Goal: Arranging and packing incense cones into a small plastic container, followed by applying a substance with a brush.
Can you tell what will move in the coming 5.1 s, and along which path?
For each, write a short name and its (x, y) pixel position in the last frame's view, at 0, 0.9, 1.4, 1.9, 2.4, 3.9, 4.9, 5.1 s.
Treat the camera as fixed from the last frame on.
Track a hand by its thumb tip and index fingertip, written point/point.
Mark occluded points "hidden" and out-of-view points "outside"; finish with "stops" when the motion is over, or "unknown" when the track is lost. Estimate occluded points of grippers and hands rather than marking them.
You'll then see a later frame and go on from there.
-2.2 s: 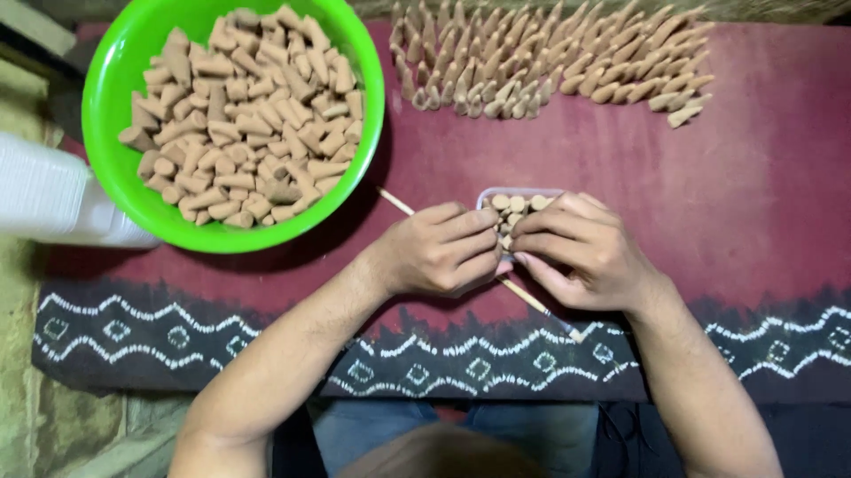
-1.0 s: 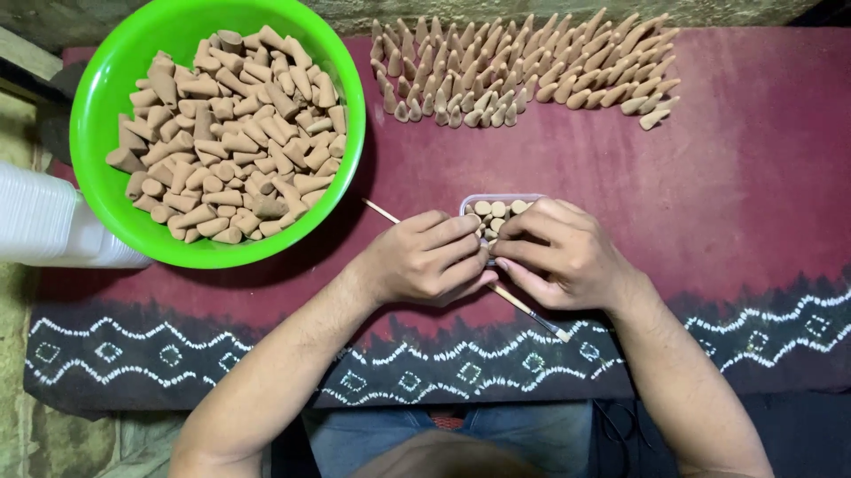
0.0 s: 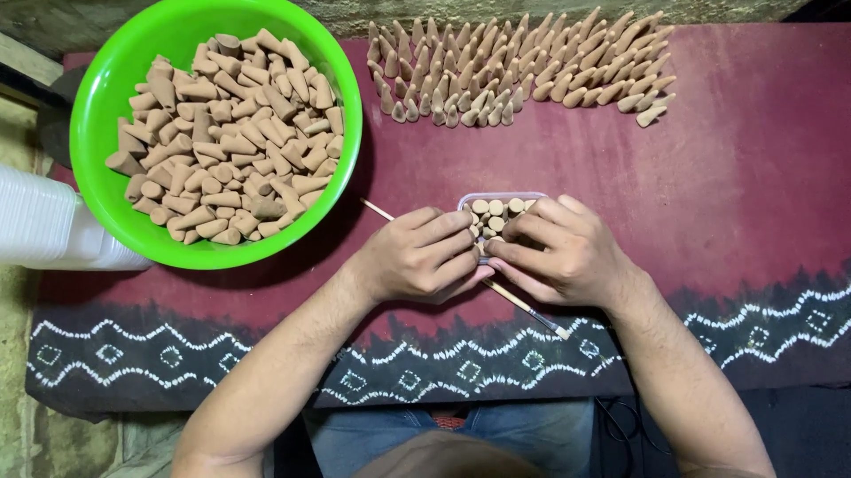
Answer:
left hand: (481, 266)/(468, 256) (484, 266)/(471, 255) (483, 264)/(479, 249) (486, 269)/(490, 247) (500, 274)/(501, 249) (512, 282)/(511, 237) (501, 270)/(494, 229) (501, 270)/(494, 229)
right hand: (495, 257)/(492, 250) (498, 257)/(495, 247) (546, 234)/(547, 229) (531, 231)/(530, 224) (530, 242)/(524, 235) (535, 232)/(534, 224) (530, 243)/(535, 241) (530, 243)/(535, 242)

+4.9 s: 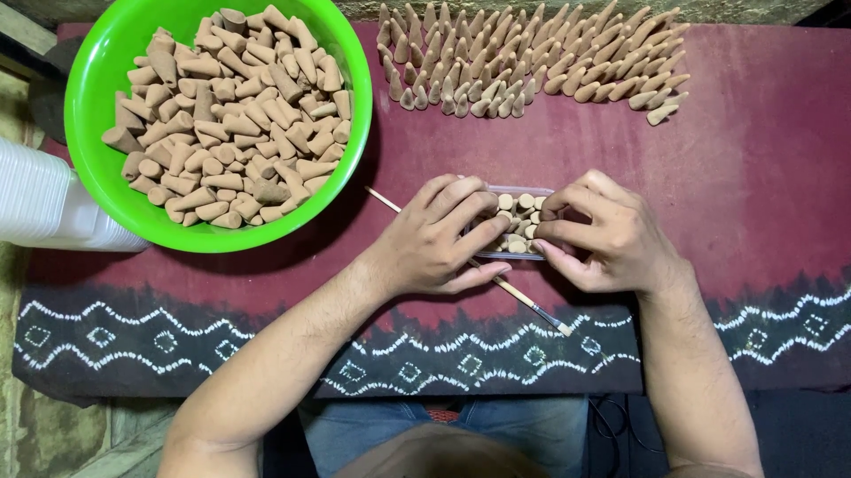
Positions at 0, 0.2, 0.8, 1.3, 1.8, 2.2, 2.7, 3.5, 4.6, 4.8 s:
tan incense cone: (661, 114) (661, 114) (661, 114) (660, 121) (602, 154) (557, 196) (524, 213) (504, 222) hidden hidden
tan incense cone: (657, 100) (657, 100) (657, 100) (657, 100) (657, 100) (657, 100) (657, 100) (657, 100) (655, 99) (637, 115)
left hand: (509, 264)/(503, 222) (509, 264)/(503, 222) (508, 267)/(497, 213) (503, 264)/(489, 211) (500, 266)/(485, 221) (500, 269)/(497, 225) (500, 265)/(495, 223) (498, 266)/(494, 223) (503, 269)/(501, 207) (503, 271)/(503, 206)
right hand: (538, 237)/(542, 236) (538, 237)/(542, 237) (684, 119)/(697, 98) (659, 119)/(676, 130) (614, 150)/(602, 130) (549, 203)/(560, 184) (524, 214)/(534, 215) (512, 238)/(512, 239) (647, 129)/(648, 88) (654, 124)/(657, 95)

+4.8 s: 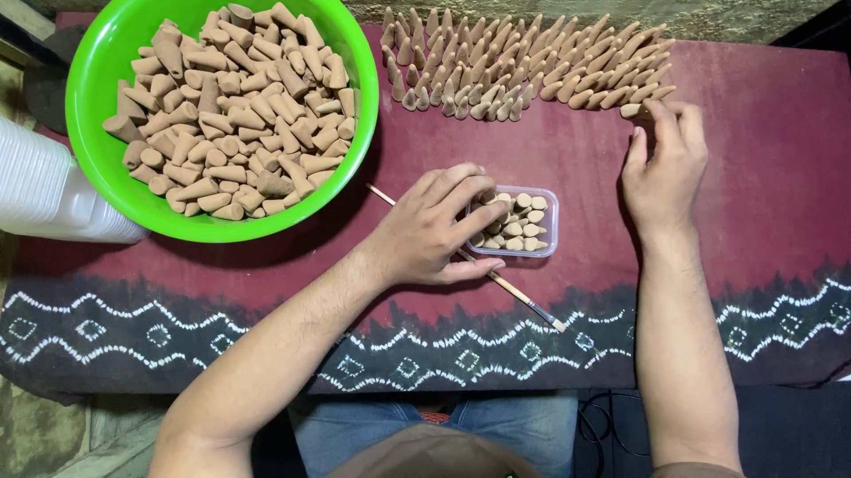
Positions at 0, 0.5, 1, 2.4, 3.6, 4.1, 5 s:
tan incense cone: (633, 109) (589, 142) (516, 223) hidden hidden hidden hidden
tan incense cone: (628, 121) (589, 155) hidden (611, 154) (609, 160) (628, 150) (618, 138)
left hand: (503, 266)/(504, 202) (505, 247)/(491, 200) (504, 240)/(500, 221) (496, 238)/(499, 230) (504, 254)/(495, 235) (504, 265)/(493, 236) (498, 256)/(507, 220)
right hand: (644, 130)/(647, 102) (604, 145)/(613, 137) (532, 222)/(542, 213) (631, 145)/(623, 143) (642, 141)/(622, 150) (661, 132)/(641, 133) (608, 146)/(624, 111)

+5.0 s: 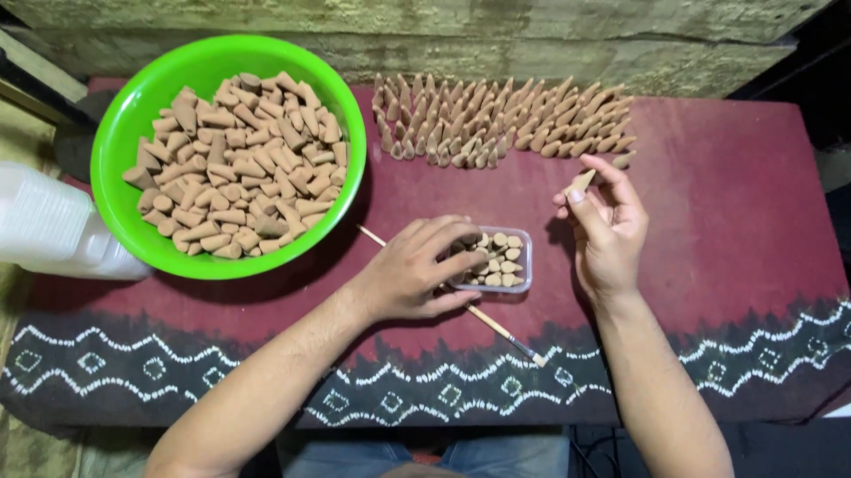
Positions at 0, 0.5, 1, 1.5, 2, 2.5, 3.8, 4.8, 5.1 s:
tan incense cone: (581, 183) (560, 195) (488, 265) (470, 270) (467, 272) (469, 268) hidden hidden hidden
tan incense cone: (624, 161) (624, 161) (624, 161) (624, 161) (624, 161) (624, 161) (624, 163) (548, 199) (508, 243)
left hand: (477, 292)/(483, 257) (477, 295)/(477, 252) (472, 292)/(464, 248) (474, 297)/(465, 252) (476, 299)/(466, 251) (474, 296)/(465, 254) (476, 299)/(475, 272) stops
right hand: (574, 190)/(587, 159) (557, 199)/(568, 184) (482, 276)/(488, 270) (473, 277)/(470, 272) (474, 280)/(471, 273) (477, 274)/(482, 274) (593, 187)/(612, 167) (557, 201)/(560, 195) (514, 246)/(517, 239)

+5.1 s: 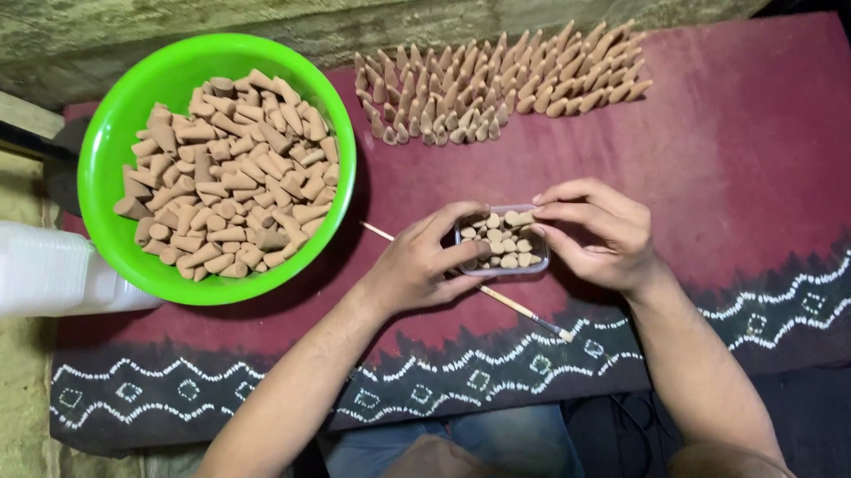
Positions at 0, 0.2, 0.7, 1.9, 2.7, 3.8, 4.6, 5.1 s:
tan incense cone: (428, 137) (428, 137) (428, 137) (428, 137) (433, 136) (533, 197) (520, 227) (515, 227)
left hand: (493, 268)/(490, 250) (495, 266)/(493, 246) (495, 270)/(494, 248) (485, 284)/(482, 212) (425, 147)/(433, 121) (515, 221)/(515, 199) (510, 266)/(507, 231) (513, 265)/(506, 231)
right hand: (530, 219)/(533, 212) (525, 227)/(525, 223) (519, 233)/(512, 233) (553, 167)/(547, 154) (534, 180)/(527, 166) (544, 195)/(551, 185) (525, 228)/(527, 227) (522, 232)/(526, 240)

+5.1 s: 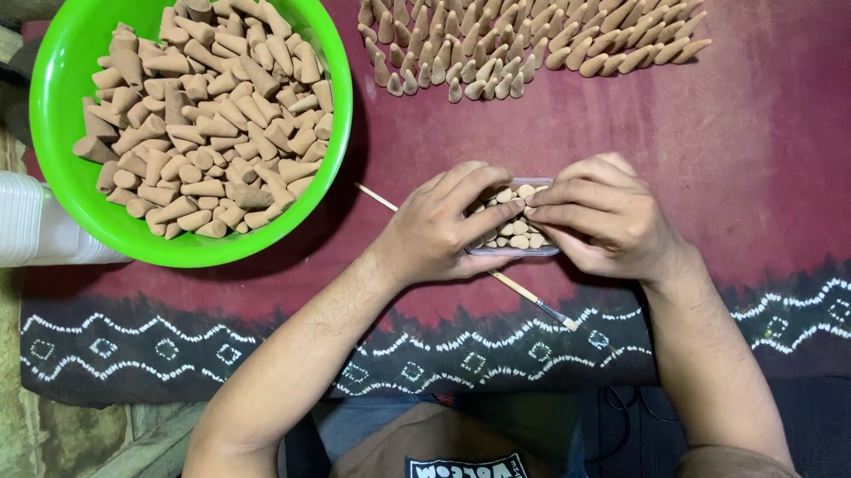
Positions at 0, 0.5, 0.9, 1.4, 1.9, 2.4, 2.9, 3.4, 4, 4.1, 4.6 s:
tan incense cone: (455, 92) (455, 92) (455, 92) (455, 92) (462, 97) (525, 195) (514, 205) (493, 206) (483, 204) (482, 204) (488, 215)
left hand: (520, 247)/(517, 209) (523, 246)/(516, 210) (524, 272)/(522, 213) (454, 130)/(452, 106) (459, 108)/(458, 90) (517, 213)/(515, 194) (493, 261)/(482, 215) (485, 249)/(479, 220) (482, 249)/(475, 224) (482, 252)/(476, 225) (483, 263)/(470, 218)
right hand: (535, 213)/(539, 222) (538, 216)/(539, 220) (539, 214)/(542, 219) (574, 147)/(569, 143) (576, 160)/(569, 157) (550, 199)/(552, 182) (532, 215)/(533, 206) (506, 215)/(498, 213) (495, 205)/(485, 211) (495, 204)/(484, 212) (504, 209)/(494, 222)

